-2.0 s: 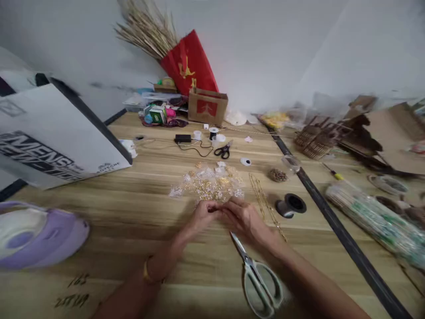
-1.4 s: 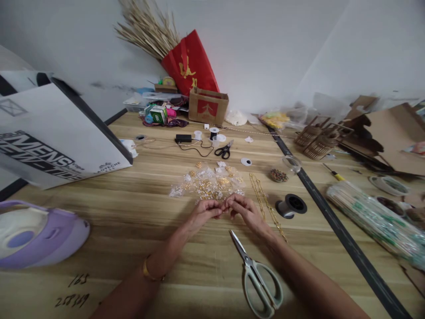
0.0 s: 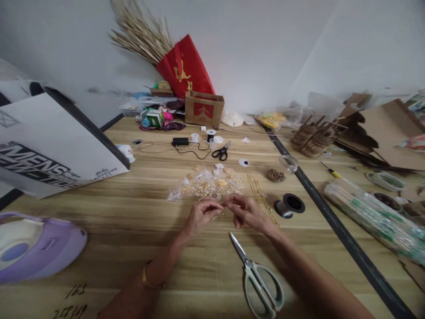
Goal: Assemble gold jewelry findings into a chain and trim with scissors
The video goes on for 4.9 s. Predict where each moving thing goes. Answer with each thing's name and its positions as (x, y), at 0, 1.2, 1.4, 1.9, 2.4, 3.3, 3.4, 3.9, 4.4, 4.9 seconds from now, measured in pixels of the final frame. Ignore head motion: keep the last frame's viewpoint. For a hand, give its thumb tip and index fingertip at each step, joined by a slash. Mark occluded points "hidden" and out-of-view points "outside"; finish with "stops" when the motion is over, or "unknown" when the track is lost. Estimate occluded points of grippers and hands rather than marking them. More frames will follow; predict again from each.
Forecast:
left hand: (223, 212)/(224, 211) (225, 213)/(221, 208) (224, 212)/(221, 208) (223, 212)/(220, 211) (215, 208)/(217, 209) (215, 205)/(217, 207) (215, 205)/(217, 207) (217, 209)/(219, 210) (219, 211)/(222, 213) (220, 211)/(223, 215)
right hand: (227, 205)/(223, 204) (226, 208)/(224, 213) (226, 208)/(223, 211) (225, 210)/(222, 212) (227, 206)/(225, 205) (222, 218)/(221, 219) (225, 216)/(224, 216) (219, 215)/(222, 207) (223, 210)/(219, 206) (224, 208)/(226, 213)

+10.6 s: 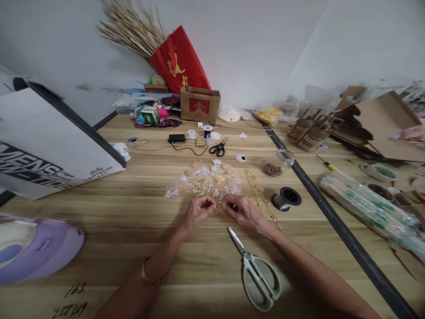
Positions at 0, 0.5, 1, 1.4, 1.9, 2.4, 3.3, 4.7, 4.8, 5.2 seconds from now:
small gold beaded chain piece: (218, 206) (218, 208) (219, 208) (218, 209) (220, 208) (218, 208) (221, 206) (222, 216) (222, 216) (216, 216)
left hand: (216, 208)/(215, 208) (223, 211)/(218, 212) (223, 211)/(219, 214) (222, 210)/(218, 213) (223, 209)/(220, 214) (218, 208)/(218, 210) (221, 209)/(220, 209) (222, 218)/(223, 217) (221, 216)/(222, 215) (209, 220)/(215, 218)
right hand: (224, 207)/(224, 211) (222, 209)/(220, 212) (222, 209)/(223, 212) (225, 209)/(223, 211) (222, 208)/(222, 209) (222, 204)/(221, 209) (229, 203)/(227, 201) (223, 222)/(218, 218) (222, 223)/(221, 223) (227, 224)/(225, 224)

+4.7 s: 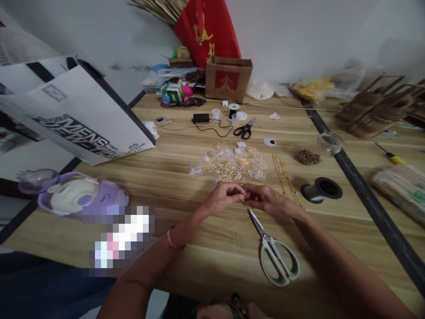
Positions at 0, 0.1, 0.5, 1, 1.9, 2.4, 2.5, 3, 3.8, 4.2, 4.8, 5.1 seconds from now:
large white-handled scissors: (268, 243) (268, 243) (268, 243) (268, 243) (270, 237) (269, 213) (260, 208) (259, 202) (266, 203) (307, 257) (243, 195) (245, 197)
small gold beaded chain piece: (245, 197) (244, 196) (237, 196) (226, 203) (230, 201) (239, 206) (241, 208) (244, 210) (235, 195) (230, 191) (235, 201) (235, 202)
left hand: (245, 198)/(246, 198) (244, 196)/(244, 196) (230, 199)/(236, 198) (222, 206)/(222, 211) (227, 203)/(229, 208) (239, 211)/(239, 210) (240, 213)/(242, 212) (243, 214)/(242, 213) (238, 197)/(231, 201) (231, 189)/(228, 195) (239, 202)/(235, 204) (238, 200)/(238, 202)
right hand: (245, 203)/(240, 198) (245, 203)/(243, 203) (249, 205)/(246, 205) (271, 216)/(261, 204) (281, 250)/(268, 233) (265, 219)/(260, 201) (257, 215)/(252, 197) (249, 209)/(250, 193) (260, 207)/(257, 201) (313, 264)/(298, 256) (245, 201)/(236, 190) (241, 200)/(239, 190)

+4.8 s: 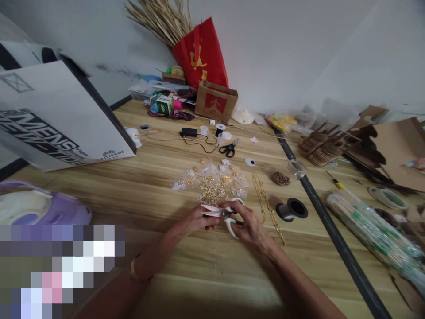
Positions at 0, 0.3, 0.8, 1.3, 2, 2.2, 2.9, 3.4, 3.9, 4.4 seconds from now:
large white-handled scissors: (228, 214) (229, 216) (233, 211) (248, 231) (234, 233) (231, 231) (227, 223) stops
small gold beaded chain piece: (219, 221) (219, 222) (218, 217) (211, 209) (213, 207) (214, 210) (215, 211) (217, 212) stops
left hand: (224, 222)/(219, 224) (222, 219)/(222, 222) (221, 216)/(218, 215) (214, 202)/(212, 202) (215, 202)/(213, 199) (216, 205)/(213, 202) (219, 208)/(217, 207) (221, 208)/(220, 208) stops
right hand: (230, 221)/(221, 210) (226, 220)/(224, 209) (230, 213)/(228, 203) (245, 248)/(241, 226) (228, 246)/(226, 235) (225, 246)/(224, 232) (220, 238)/(222, 214) stops

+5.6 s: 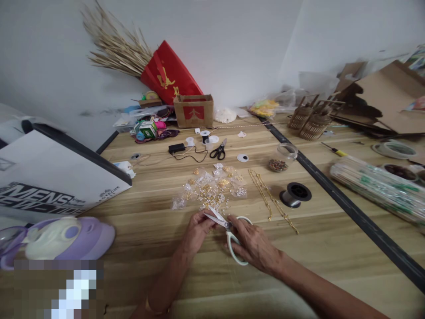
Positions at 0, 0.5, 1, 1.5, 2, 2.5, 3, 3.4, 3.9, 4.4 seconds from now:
large white-handled scissors: (230, 230) (231, 231) (230, 232) (230, 230) (236, 228) (233, 229) (238, 225) (238, 224) (238, 223) (234, 229)
small gold beaded chain piece: (214, 224) (214, 225) (214, 225) (215, 224) (226, 233) (227, 235) (230, 235) (228, 234) (212, 221) (213, 222)
left hand: (217, 220)/(216, 220) (218, 220)/(218, 220) (220, 220)/(219, 222) (220, 220)/(219, 220) (232, 235)/(229, 235) (232, 239)/(234, 238) (233, 238)/(230, 237) (232, 235)/(229, 236) (216, 218)/(214, 219) (220, 222)/(219, 222)
right hand: (230, 243)/(226, 219) (229, 244)/(225, 221) (227, 248)/(224, 222) (229, 244)/(225, 221) (231, 235)/(229, 222) (230, 236)/(227, 222) (231, 230)/(231, 220) (232, 228)/(231, 217) (234, 235)/(233, 216) (235, 236)/(231, 224)

